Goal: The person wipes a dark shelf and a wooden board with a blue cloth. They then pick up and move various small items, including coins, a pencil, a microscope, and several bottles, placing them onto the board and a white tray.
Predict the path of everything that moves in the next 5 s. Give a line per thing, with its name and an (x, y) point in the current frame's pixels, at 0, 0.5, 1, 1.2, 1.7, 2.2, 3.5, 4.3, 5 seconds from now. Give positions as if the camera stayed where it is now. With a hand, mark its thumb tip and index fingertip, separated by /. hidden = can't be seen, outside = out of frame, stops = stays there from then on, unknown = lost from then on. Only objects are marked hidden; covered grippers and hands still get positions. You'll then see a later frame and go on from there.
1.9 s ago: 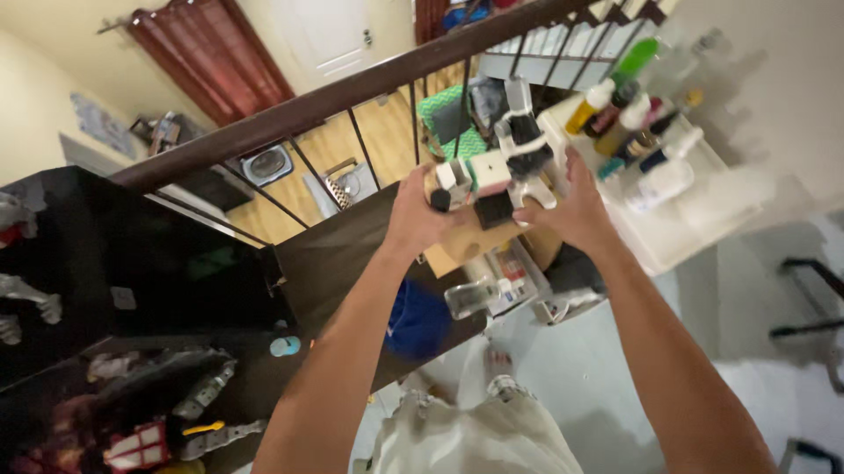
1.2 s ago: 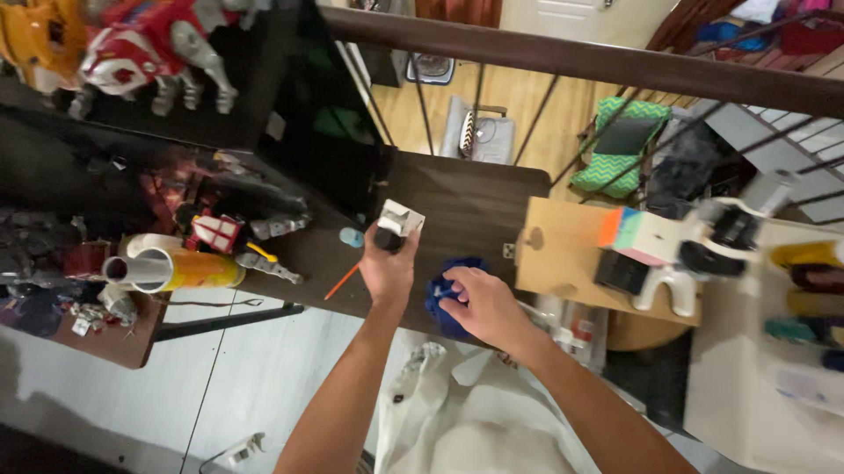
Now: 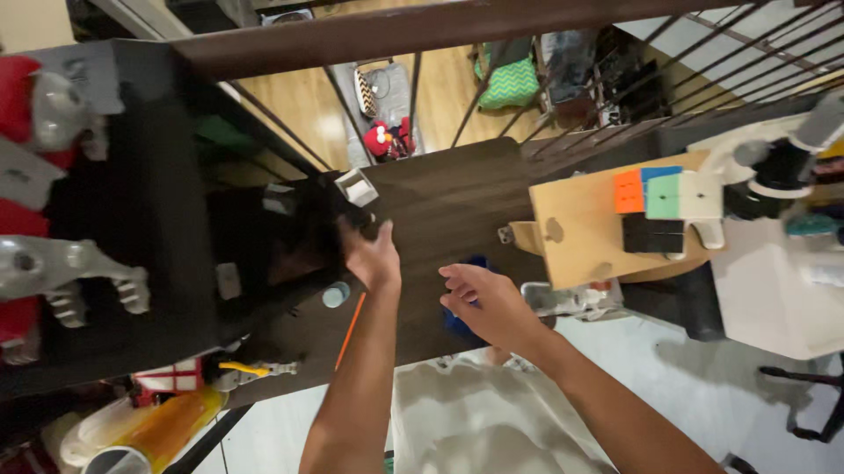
blue and orange puzzle cube: (637, 188) (637, 188) (647, 191) (637, 194) (479, 223) (373, 242) (374, 221) stops
white-topped pastel puzzle cube: (683, 196) (683, 196) (655, 169) (654, 171) (645, 177) (373, 257) (386, 262) stops
black cube: (653, 234) (653, 234) (647, 225) (640, 225) (629, 246) (424, 269) (425, 234) stops
white and black microscope: (765, 178) (765, 178) (765, 178) (765, 178) (765, 178) (765, 178) (723, 146) (418, 318) (387, 295)
left hand: (389, 221)/(352, 217) (652, 235)/(683, 145) (657, 199)/(657, 147) (650, 207)/(655, 150) (648, 212)/(629, 157) (387, 266)/(354, 257) (738, 193)/(705, 148) (425, 346)/(400, 318) (371, 353)/(341, 339)
right hand: (446, 300)/(445, 273) (640, 257)/(718, 234) (622, 245)/(679, 222) (614, 244)/(664, 223) (603, 272)/(654, 250) (419, 289)/(427, 246) (697, 220)/(713, 203) (453, 383)/(450, 346) (422, 356)/(424, 335)

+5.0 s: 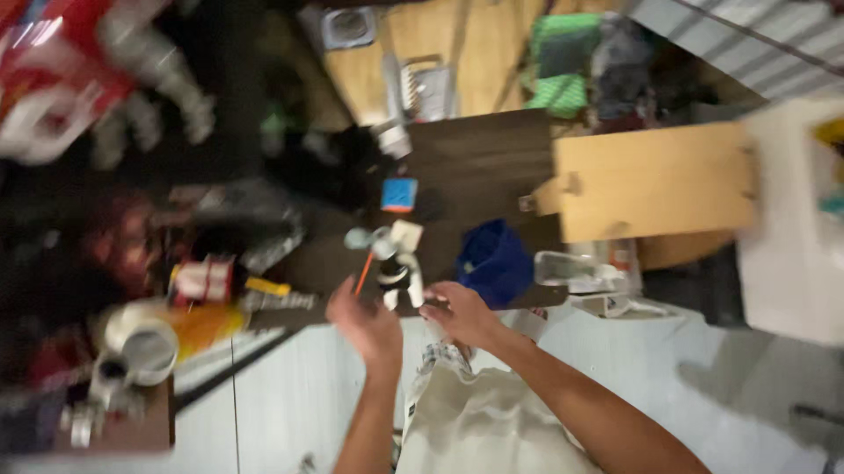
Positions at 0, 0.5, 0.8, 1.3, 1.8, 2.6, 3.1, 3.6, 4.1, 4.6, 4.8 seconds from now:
white round bottle: outside outside outside (810, 213) (449, 227) (447, 204) stops
translucent plastic container: outside outside outside outside (492, 197) (479, 179) stops
small teal bottle: (832, 203) (832, 203) (832, 203) (832, 203) (832, 203) (832, 203) (832, 203) (777, 158) (449, 248) (444, 245) (452, 233)
navy spray bottle with white top: outside outside outside outside outside outside outside outside (495, 241) (459, 230) (469, 215)
left hand: (377, 300)/(349, 278) (796, 252)/(806, 234) outside outside (460, 238)/(444, 210) (597, 187)/(598, 157) outside (796, 175)/(801, 139) (461, 247)/(447, 240) (454, 257)/(438, 237) (496, 245)/(488, 225)
right hand: (426, 312)/(430, 295) (801, 279)/outside outside outside (495, 224)/(511, 164) (586, 237)/(577, 209) outside (823, 200)/outside (494, 249)/(488, 227) (460, 245)/(460, 218) (501, 237)/(505, 203)

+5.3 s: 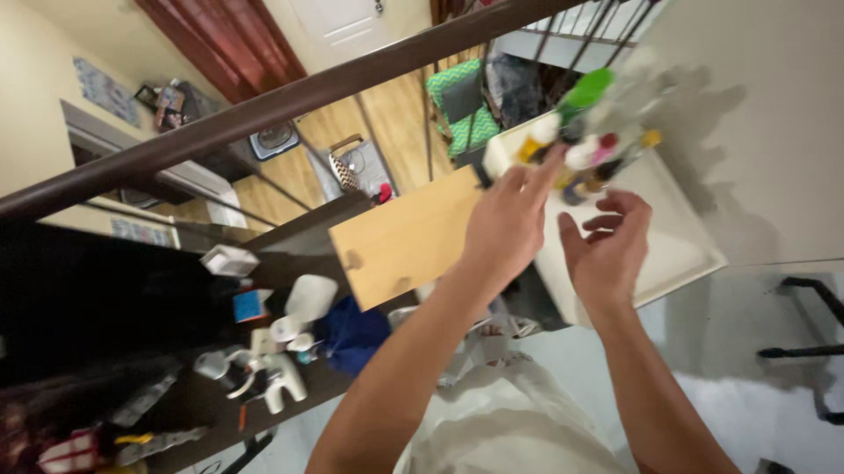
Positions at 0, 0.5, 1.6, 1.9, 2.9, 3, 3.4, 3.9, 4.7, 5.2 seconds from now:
olive-yellow bottle with white cap: (575, 162) (590, 137) (276, 262) (287, 259) stops
dark bottle with gold label: (592, 180) (607, 173) (307, 263) (303, 246) (309, 244) stops
orange-yellow bottle with white cap: (538, 138) (538, 138) (538, 138) (538, 138) (538, 138) (538, 138) (538, 138) (490, 128) (260, 242) (269, 242)
dark red bottle with gray cap: (564, 136) (564, 136) (564, 136) (564, 136) (564, 136) (564, 136) (564, 136) (530, 127) (278, 230) (282, 233)
left hand: (540, 200)/(554, 160) (604, 161)/(607, 143) (259, 272)/(246, 266) (273, 270)/(273, 256) (286, 193)/(269, 171) (350, 166)/(339, 143) (532, 143)/(536, 88) (498, 145)/(480, 114) (251, 244)/(238, 240) (258, 239)/(239, 232)
right hand: (563, 216)/(609, 191) (591, 181)/(620, 161) (301, 279)/(301, 247) (301, 250)/(299, 235) (319, 270)/(316, 238) (362, 254)/(359, 221) (559, 141)/(592, 105) (504, 136)/(529, 115) (259, 237)/(258, 226) (266, 238)/(267, 216)

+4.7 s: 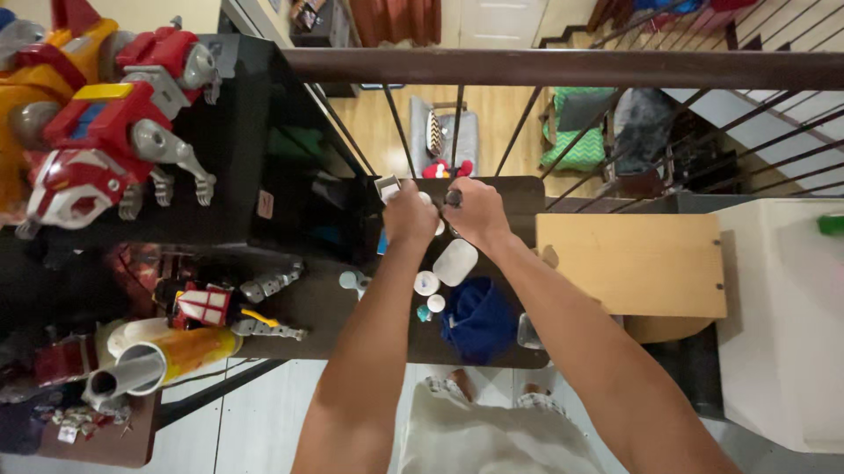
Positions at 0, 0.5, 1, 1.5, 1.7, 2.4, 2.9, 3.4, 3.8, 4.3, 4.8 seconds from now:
green bottle: (831, 225) (831, 225) (831, 225) outside outside (523, 138) (483, 172) (482, 181) stops
clear bottle with yellow cap: outside outside outside outside outside (606, 195) hidden hidden hidden (498, 206) (498, 206)
left hand: (425, 202)/(414, 192) (434, 201)/(419, 185) (795, 199)/(804, 181) outside outside (560, 165)/(532, 141) (495, 194)/(478, 166) (480, 198)/(470, 159) (491, 165)/(485, 125) (843, 268)/outside outside
right hand: (448, 203)/(452, 192) (450, 205)/(460, 184) (795, 279)/(821, 266) outside outside (584, 213)/(609, 173) (508, 206)/(511, 191) (495, 215)/(504, 184) (505, 195)/(505, 173) outside outside

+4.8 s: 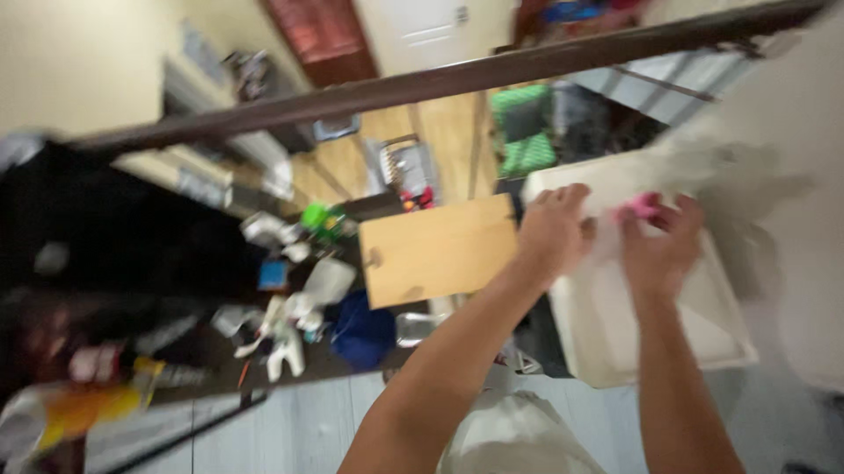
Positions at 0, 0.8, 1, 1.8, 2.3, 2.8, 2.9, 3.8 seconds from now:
pink bottle: (638, 209) (324, 267) (331, 265) (356, 258) (369, 255) stops
clear bottle with white cap: (702, 163) (702, 163) (702, 163) (702, 163) (702, 163) (676, 172) (624, 173) (309, 368)
clear bottle with white top: hidden hidden hidden hidden hidden (649, 132) (591, 132) (287, 373)
left hand: (590, 221)/(587, 190) (310, 294)/(291, 276) (317, 291)/(301, 269) (356, 225)/(338, 200) (662, 145)/(732, 87) (637, 153)/(644, 122) (584, 165)/(585, 133) (298, 379)/(284, 370)
right hand: (626, 213)/(677, 198) (325, 277)/(316, 264) (344, 262)/(342, 261) (390, 257)/(399, 230) (638, 168)/(744, 139) (619, 185)/(705, 145) (572, 193)/(649, 144) (312, 389)/(307, 342)

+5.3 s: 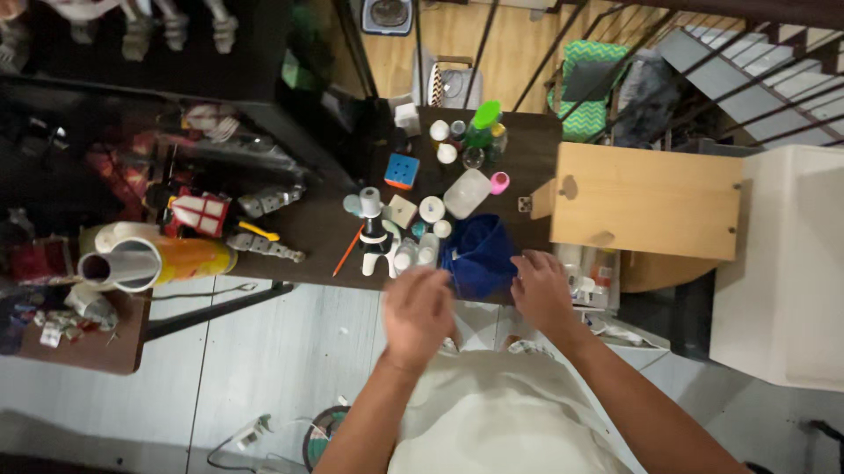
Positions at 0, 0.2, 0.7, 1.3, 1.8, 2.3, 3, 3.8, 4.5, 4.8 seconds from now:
blue cloth: (477, 255) (485, 245) (569, 301) (800, 301) (820, 167) (830, 294) (736, 168) (753, 317) (832, 181) (835, 212)
left hand: (440, 286)/(443, 272) (499, 283)/(499, 255) (602, 317)/(592, 288) outside outside outside (770, 153)/(753, 141) outside/(834, 314) outside outside
right hand: (516, 280)/(514, 258) (519, 284)/(521, 254) (619, 286)/(584, 275) outside outside outside (804, 273)/(834, 237) outside outside outside

